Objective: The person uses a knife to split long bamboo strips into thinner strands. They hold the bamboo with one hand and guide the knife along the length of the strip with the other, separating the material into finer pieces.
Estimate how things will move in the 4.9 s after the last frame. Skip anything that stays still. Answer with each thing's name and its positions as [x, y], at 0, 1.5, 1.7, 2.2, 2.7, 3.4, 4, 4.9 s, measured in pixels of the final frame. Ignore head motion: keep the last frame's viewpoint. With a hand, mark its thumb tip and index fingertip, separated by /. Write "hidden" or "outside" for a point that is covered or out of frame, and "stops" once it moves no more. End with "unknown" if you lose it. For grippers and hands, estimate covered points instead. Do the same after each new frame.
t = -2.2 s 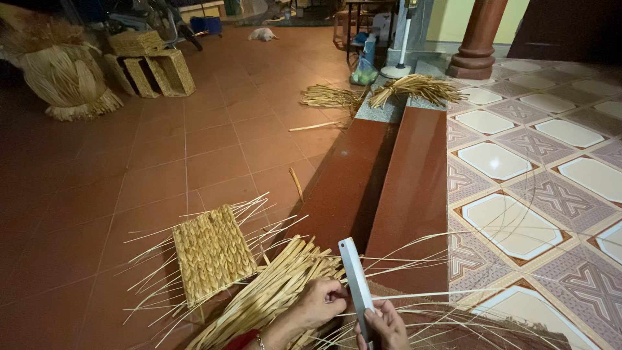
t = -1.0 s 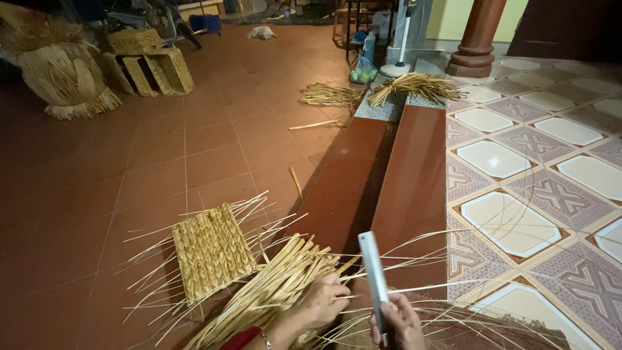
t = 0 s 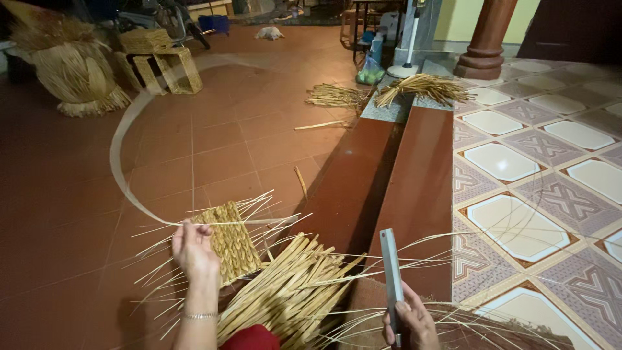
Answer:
wooden-handled knife: [395, 297] [396, 300] [411, 299] [369, 313] [390, 306] [401, 307] [387, 310] [416, 308]
long thin bamboo strip: [175, 224] [373, 285] [376, 289] [353, 301] [364, 308] [359, 302] [362, 310] [354, 305]
left hand: [196, 222]/[196, 221] [345, 280]/[346, 282] [344, 294]/[346, 298] [351, 308]/[353, 303] [350, 313]/[349, 315] [330, 315]/[338, 309] [348, 315]/[353, 316] [316, 310]/[319, 312]
right hand: [399, 305]/[396, 282] [400, 309]/[395, 286] [414, 306]/[409, 284] [372, 315]/[368, 302] [396, 311]/[393, 304] [404, 310]/[403, 303] [391, 313]/[391, 307] [421, 309]/[421, 304]

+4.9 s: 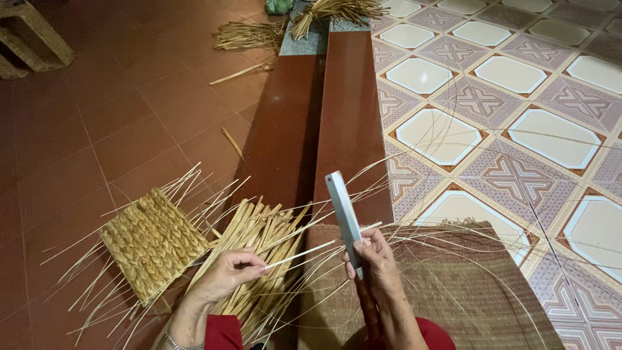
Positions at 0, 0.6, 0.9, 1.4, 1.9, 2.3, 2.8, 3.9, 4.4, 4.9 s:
wooden-handled knife: [353, 241] [383, 231] [322, 255] [330, 250] [396, 241] [453, 253] [480, 250] [459, 239] [458, 229] [368, 237]
long thin bamboo strip: [296, 256] [284, 241] [286, 256] [298, 260] [266, 241] [245, 127] hidden hidden hidden hidden
long thin bamboo strip: hidden hidden hidden hidden hidden hidden hidden [367, 229] [375, 221] [342, 203]
left hand: [261, 272]/[265, 273] [248, 264]/[253, 264] [263, 268]/[268, 268] [278, 273]/[277, 277] [241, 262]/[243, 267] [242, 127]/[242, 130] [278, 63]/[282, 62] [337, 235]/[336, 239] [345, 245]/[345, 249] [330, 222]/[335, 218]
right hand: [358, 241]/[357, 235] [380, 233]/[376, 226] [327, 254]/[322, 243] [334, 249]/[331, 244] [396, 230]/[395, 227] [461, 245]/[453, 241] [490, 243]/[483, 240] [467, 232]/[461, 227] [466, 220]/[463, 214] [373, 238]/[365, 211]

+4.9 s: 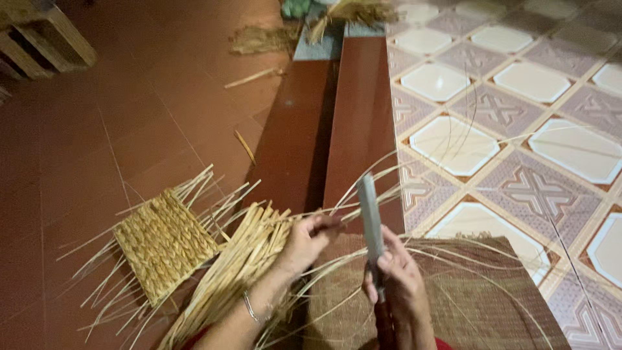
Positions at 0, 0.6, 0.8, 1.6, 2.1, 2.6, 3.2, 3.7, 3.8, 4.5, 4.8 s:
wooden-handled knife: [375, 253] [476, 249] [475, 256] [345, 260] [335, 266] [368, 248] [328, 249] [269, 287] [268, 285] [319, 258] [322, 258]
long thin bamboo strip: [350, 216] [361, 260] [342, 255] [312, 257] [311, 262] [315, 253] [302, 246] [151, 215] [128, 227] [296, 243] [310, 255]
left hand: [337, 234]/[342, 231] [322, 265]/[326, 278] [296, 271]/[300, 276] [286, 272]/[293, 270] [298, 271]/[299, 271] [273, 265]/[275, 267] [284, 269]/[290, 270] [224, 275]/[221, 276] [212, 270]/[214, 273] [285, 253]/[288, 253] [301, 263]/[303, 261]
right hand: [380, 255]/[373, 226] [474, 248]/[480, 227] [478, 251]/[487, 232] [344, 256]/[340, 250] [339, 265]/[332, 254] [370, 252]/[364, 229] [329, 252]/[326, 238] [292, 293]/[266, 266] [295, 294]/[267, 262] [322, 259]/[318, 234] [324, 258]/[321, 249]

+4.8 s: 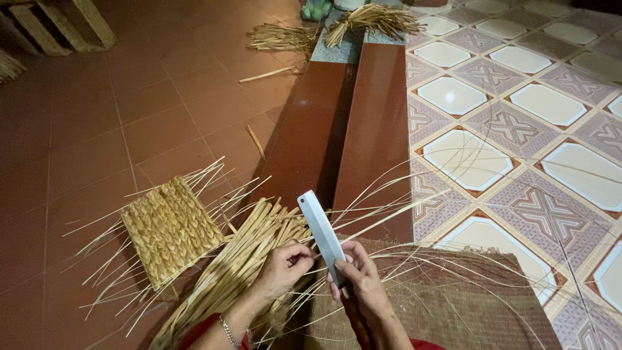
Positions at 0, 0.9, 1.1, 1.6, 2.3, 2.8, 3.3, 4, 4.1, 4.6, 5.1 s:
wooden-handled knife: [334, 259] [365, 253] [375, 250] [358, 252] [337, 267] [355, 256] [369, 252] [395, 247] [374, 253] [334, 267] [345, 264]
long thin bamboo strip: [321, 255] [329, 259] [329, 256] [327, 255] [350, 244] [329, 259] [327, 258] [331, 252] [322, 254] [348, 245] [324, 261]
left hand: [311, 262]/[313, 260] [308, 270]/[308, 273] [299, 269]/[299, 273] [309, 266]/[311, 265] [314, 264]/[317, 269] [310, 270]/[312, 272] [298, 271]/[302, 272] [288, 269]/[292, 269] [289, 268]/[293, 268] [306, 266]/[309, 266] [311, 269]/[313, 268]
right hand: [336, 259]/[334, 250] [368, 254]/[367, 245] [377, 251]/[376, 244] [360, 255]/[357, 243] [340, 266]/[338, 257] [359, 256]/[356, 246] [374, 252]/[372, 243] [395, 246]/[392, 236] [376, 253]/[371, 241] [337, 266]/[333, 258] [349, 264]/[347, 251]

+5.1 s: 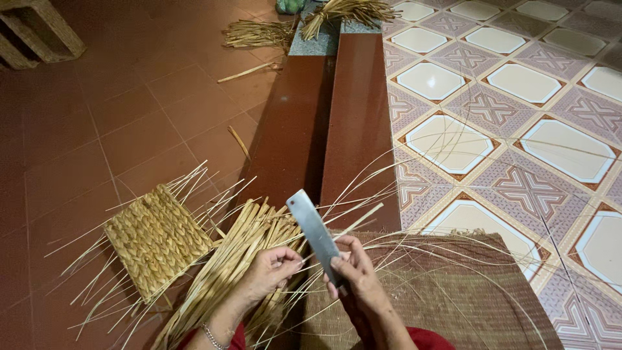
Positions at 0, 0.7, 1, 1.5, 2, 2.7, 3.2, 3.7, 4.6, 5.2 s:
wooden-handled knife: [329, 258] [341, 247] [341, 249] [343, 250] [380, 235] [340, 258] [319, 272] [340, 258] [322, 261] [332, 256]
long thin bamboo strip: [309, 257] [316, 257] [312, 257] [316, 259] [328, 250] [314, 265] [301, 273] [314, 263] [344, 248] [318, 260]
left hand: [298, 266]/[300, 265] [298, 269]/[299, 271] [296, 267]/[299, 270] [299, 271]/[300, 273] [293, 269]/[294, 272] [295, 265]/[298, 266] [292, 271]/[293, 275] [295, 272]/[295, 276] [301, 261]/[303, 262] [306, 264]/[310, 263]
right hand: [333, 257]/[331, 245] [348, 247]/[345, 243] [347, 247]/[342, 242] [347, 251]/[344, 245] [379, 235]/[379, 226] [347, 260]/[341, 236] [324, 274]/[317, 256] [342, 264]/[337, 242] [328, 263]/[325, 252] [337, 257]/[333, 252]

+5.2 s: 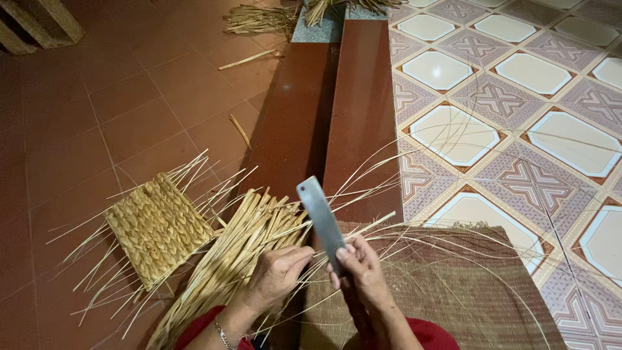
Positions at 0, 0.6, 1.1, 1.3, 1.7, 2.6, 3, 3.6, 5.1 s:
wooden-handled knife: [335, 248] [347, 241] [391, 228] [395, 229] [315, 263] [328, 255] [331, 252] [391, 233] [366, 241]
long thin bamboo strip: [321, 252] [327, 246] [327, 237] [325, 228] [329, 231] [332, 230] [316, 247] [325, 239] [316, 233]
left hand: [309, 256]/[313, 255] [301, 255]/[311, 249] [290, 247]/[295, 246] [291, 244]/[295, 248] [299, 254]/[303, 250] [304, 251]/[307, 253] [306, 253]/[310, 250] [304, 253]/[308, 251] [302, 249]/[306, 249]
right hand: [340, 249]/[336, 244] [353, 243]/[349, 239] [395, 226]/[392, 225] [393, 228]/[391, 230] [320, 262]/[315, 245] [330, 256]/[326, 238] [339, 251]/[334, 229] [388, 233]/[389, 203] [368, 245]/[369, 213]

